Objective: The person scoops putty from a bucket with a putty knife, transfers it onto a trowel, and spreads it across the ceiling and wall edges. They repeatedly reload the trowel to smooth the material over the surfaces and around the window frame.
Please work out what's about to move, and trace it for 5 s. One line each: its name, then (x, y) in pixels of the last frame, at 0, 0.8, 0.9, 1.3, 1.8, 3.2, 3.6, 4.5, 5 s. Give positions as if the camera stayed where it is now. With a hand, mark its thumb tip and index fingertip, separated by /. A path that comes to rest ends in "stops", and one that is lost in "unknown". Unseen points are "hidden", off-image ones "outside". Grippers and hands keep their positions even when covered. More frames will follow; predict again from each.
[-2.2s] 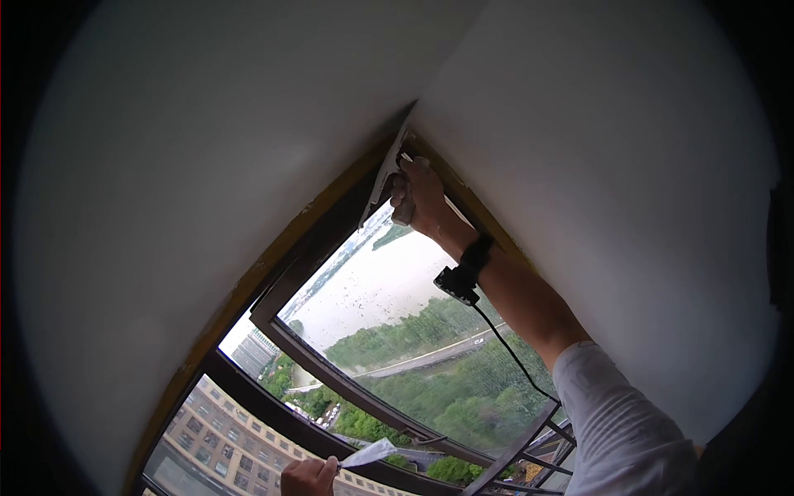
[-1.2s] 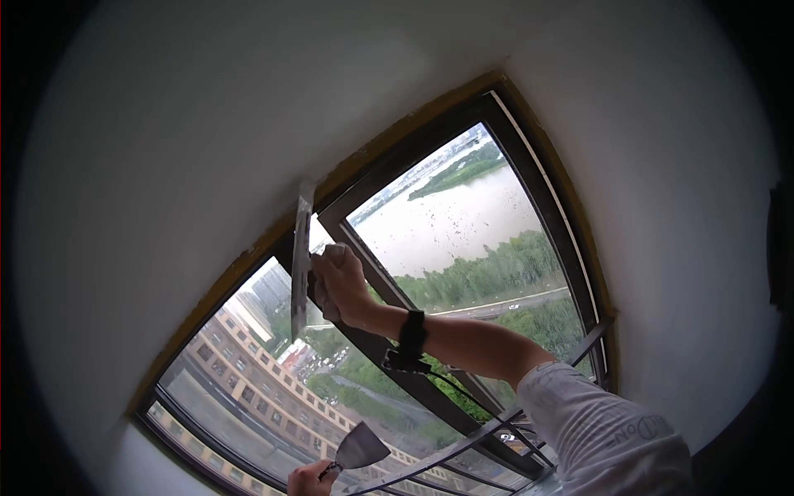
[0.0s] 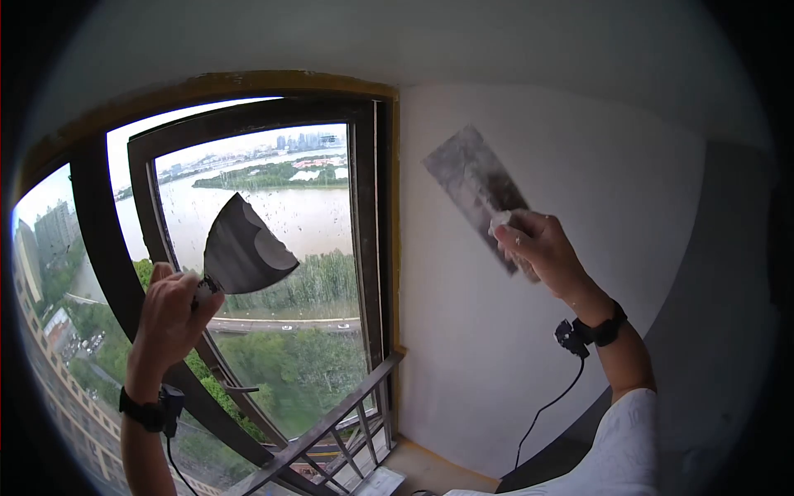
rectangular steel trowel: (484, 201) (449, 89) (449, 88) (429, 79) (377, 64) (290, 90) (252, 66) (240, 139) (241, 253)
wide putty knife: (241, 255) (232, 270) (230, 270) (221, 276) (211, 289) (245, 317) (230, 484) outside outside
left hand: (216, 299)/(192, 306) (211, 309)/(184, 308) (211, 310)/(183, 310) (207, 312)/(182, 315) (204, 317)/(187, 314) (227, 362)/(205, 366) outside unknown
right hand: (499, 227)/(498, 237) (439, 110)/(440, 98) (435, 111)/(440, 97) (416, 107)/(417, 92) (365, 93)/(365, 78) (278, 181)/(302, 134) (232, 121)/(248, 82) unknown

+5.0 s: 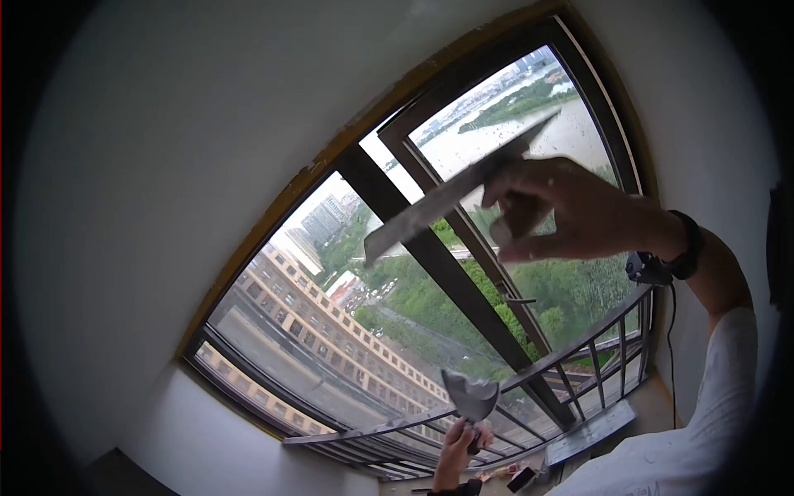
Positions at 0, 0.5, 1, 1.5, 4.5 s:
rectangular steel trowel: (469, 188) (571, 348) (582, 339) (529, 425) hidden
wide putty knife: (470, 402) (518, 387) (494, 379) (488, 434) hidden
left hand: (467, 427)/(480, 424) (501, 415)/(523, 419) (505, 411)/(509, 412) (467, 455)/(472, 440) unknown
right hand: (503, 248)/(502, 217) (569, 310)/(573, 331) (589, 347)/(577, 345) (538, 418)/(524, 419) unknown

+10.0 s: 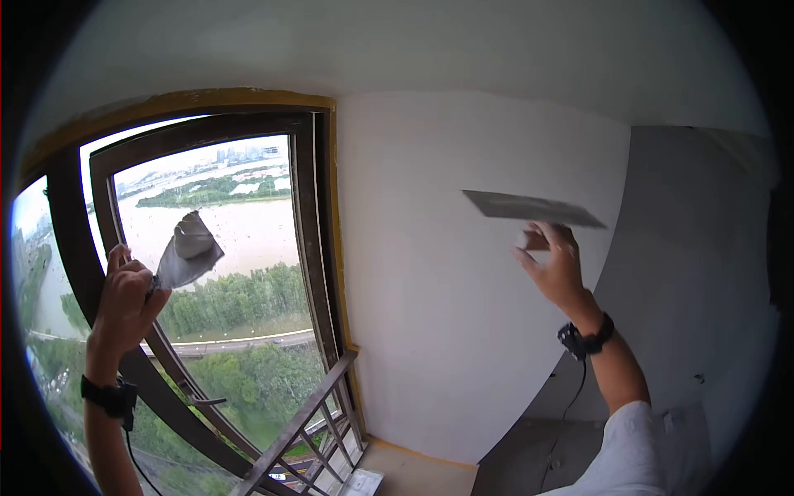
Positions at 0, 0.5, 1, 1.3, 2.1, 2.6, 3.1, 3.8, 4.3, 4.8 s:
rectangular steel trowel: (533, 212) (412, 112) (389, 91) (371, 74) (474, 99) (509, 67) (601, 122) (590, 103) (635, 150) (626, 126)
wide putty knife: (186, 257) (193, 272) stops
left hand: (164, 295)/(148, 300) (167, 312)/(147, 305) (168, 312)/(147, 305) (166, 314)/(148, 305) (166, 315)/(147, 305) (168, 314)/(150, 305) (164, 313)/(148, 298) (164, 313)/(146, 304) (172, 303)/(156, 299) (166, 307)/(153, 308)
right hand: (518, 247)/(530, 222) (405, 133)/(410, 121) (375, 115)/(381, 102) (353, 110)/(358, 85) (463, 128)/(471, 124) (488, 107)/(496, 93) (585, 168)/(595, 160) (579, 134)/(584, 127) (621, 171)/(627, 170) (612, 146)/(619, 142)

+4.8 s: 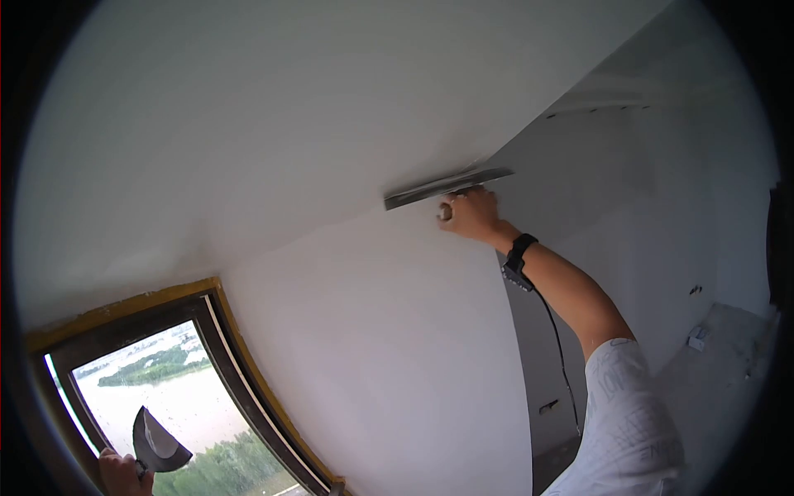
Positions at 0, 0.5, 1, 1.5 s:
rectangular steel trowel: (449, 188) (434, 160) (336, 106) (320, 464)
wide putty knife: (156, 446) (162, 431) (176, 402) outside
left hand: (145, 472)/(137, 473) (150, 456)/(140, 451) (166, 424)/(154, 423) outside
right hand: (443, 217)/(450, 208) (424, 221)/(433, 201) (336, 290)/(345, 277) (322, 462)/(352, 469)

